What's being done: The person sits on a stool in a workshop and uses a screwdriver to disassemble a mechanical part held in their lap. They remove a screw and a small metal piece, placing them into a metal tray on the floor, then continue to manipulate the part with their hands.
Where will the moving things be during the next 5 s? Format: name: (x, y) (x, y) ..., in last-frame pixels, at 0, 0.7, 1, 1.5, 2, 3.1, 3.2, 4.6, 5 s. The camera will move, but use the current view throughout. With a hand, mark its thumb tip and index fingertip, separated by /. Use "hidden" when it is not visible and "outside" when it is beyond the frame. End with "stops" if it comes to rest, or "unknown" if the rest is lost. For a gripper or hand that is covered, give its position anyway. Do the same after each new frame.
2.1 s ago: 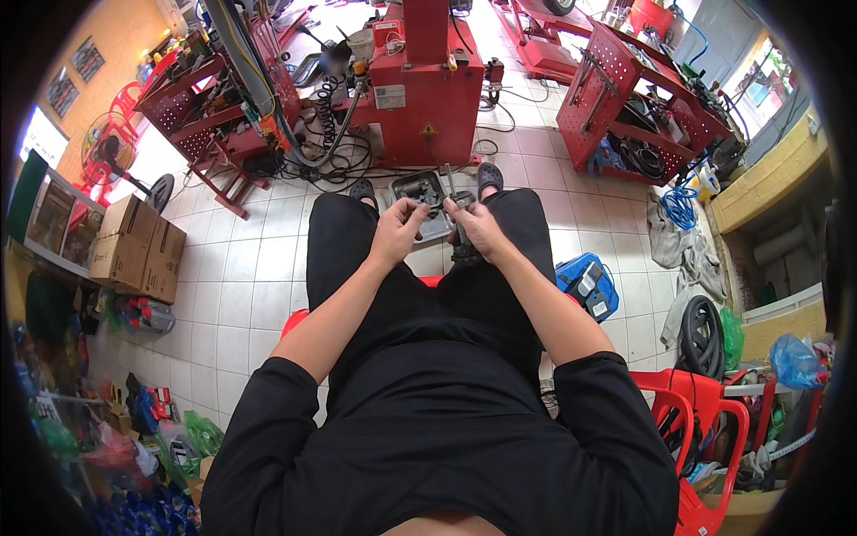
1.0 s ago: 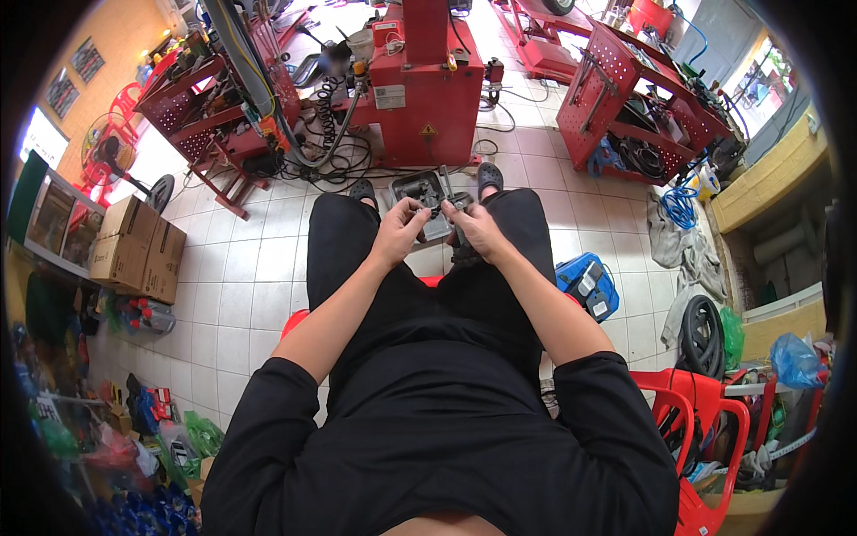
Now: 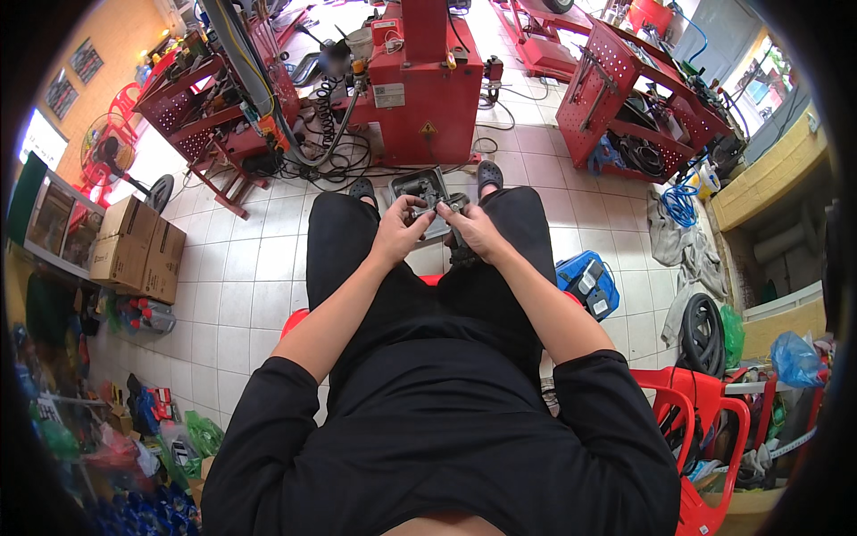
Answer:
metal mechanical assembly with rods and toothed ring: (458, 228) (459, 228) (458, 228) (459, 228) (457, 229) (456, 227) (456, 226) (423, 263) (434, 269)
left hand: (430, 211)/(426, 214) (429, 209)/(428, 216) (428, 211)/(426, 217) (428, 210)/(428, 215) (424, 208)/(425, 213) (422, 206)/(426, 215) (422, 206)/(426, 216) (401, 224)/(435, 218) (420, 227)/(454, 228)
right hand: (441, 205)/(440, 217) (441, 205)/(441, 218) (440, 205)/(440, 216) (440, 206)/(441, 219) (438, 206)/(440, 218) (439, 206)/(439, 221) (438, 206)/(437, 221) (529, 212)/(536, 197) (582, 304)/(603, 287)

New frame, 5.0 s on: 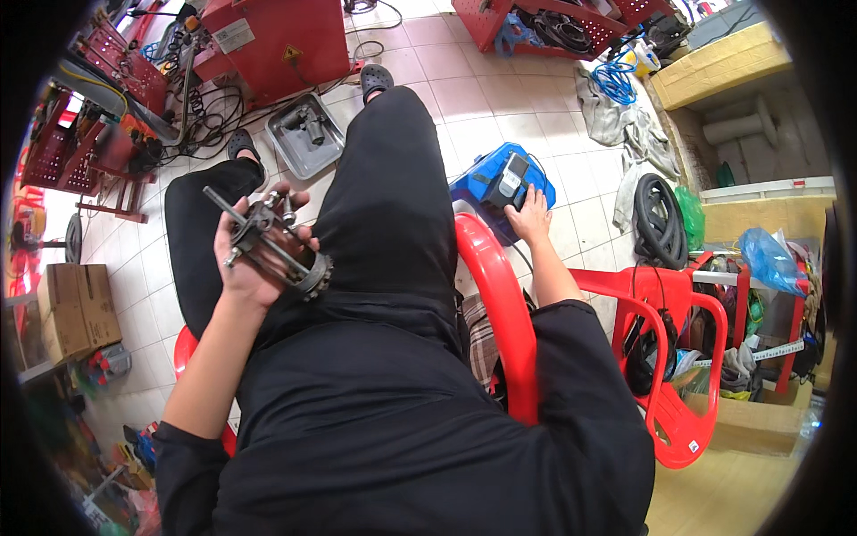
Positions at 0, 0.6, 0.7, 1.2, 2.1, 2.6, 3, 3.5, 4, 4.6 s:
metal mechanical assembly with rods and toothed ring: (273, 245) (276, 240) (275, 242) (277, 242) (263, 178) (276, 141) (271, 138) (277, 137) stops
left hand: (239, 200)/(285, 181) (237, 197)/(286, 178) (237, 198)/(286, 180) (238, 198)/(287, 179) (224, 144)/(259, 129) (248, 110)/(276, 112) (252, 111)/(240, 108) (257, 119)/(257, 112) (259, 118)/(258, 115) (259, 115)/(258, 120)
right hand: (511, 206)/(533, 182) (512, 207)/(534, 186) (512, 207)/(534, 186) (512, 207)/(536, 186) (282, 128)/(294, 93) (257, 125)/(270, 117) (274, 103)/(263, 120) (285, 100)/(274, 126) stops

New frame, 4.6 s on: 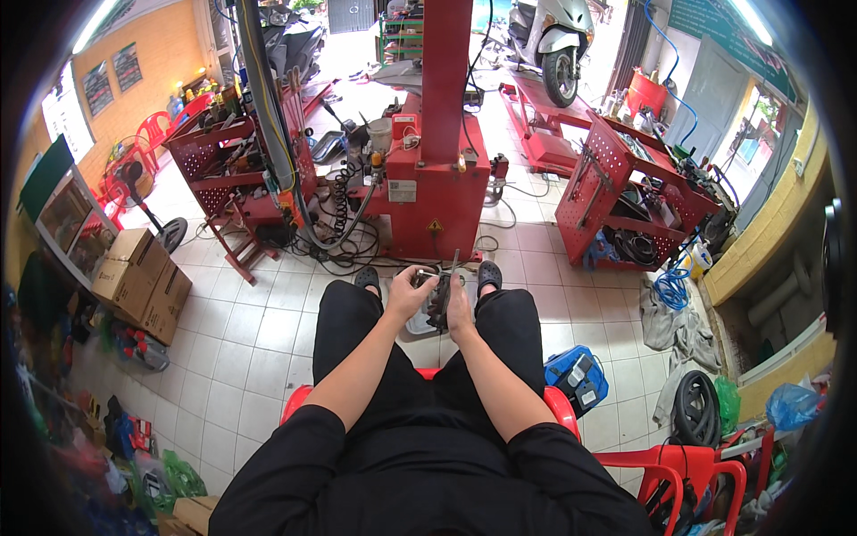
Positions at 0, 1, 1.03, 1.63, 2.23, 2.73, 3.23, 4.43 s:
left hand: (435, 276)/(430, 278) (426, 269)/(422, 285) (425, 269)/(422, 286) (436, 277)/(432, 276) (409, 270)/(415, 271) (430, 273)/(432, 273) stops

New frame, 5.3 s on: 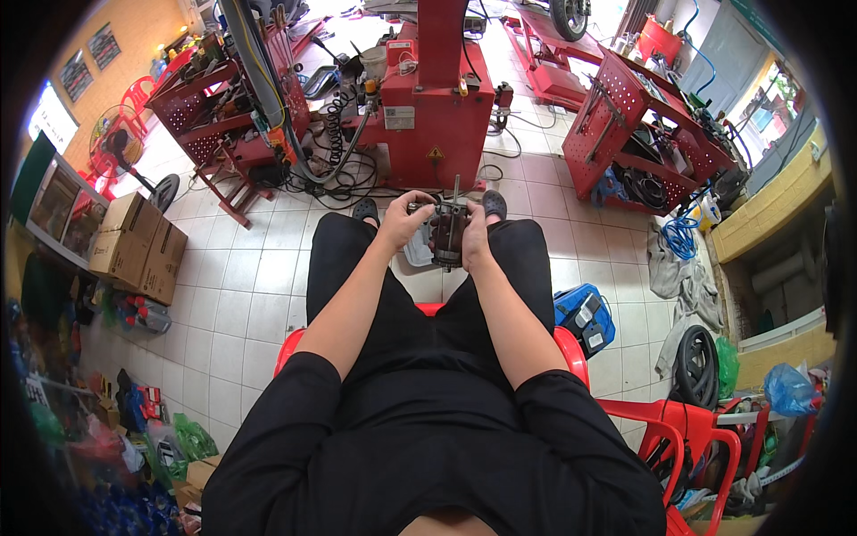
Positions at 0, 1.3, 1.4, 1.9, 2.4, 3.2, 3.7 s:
right hand: (471, 203)/(439, 214) (469, 203)/(439, 214) (471, 203)/(441, 215) (465, 203)/(436, 215) (439, 217)/(430, 222) stops

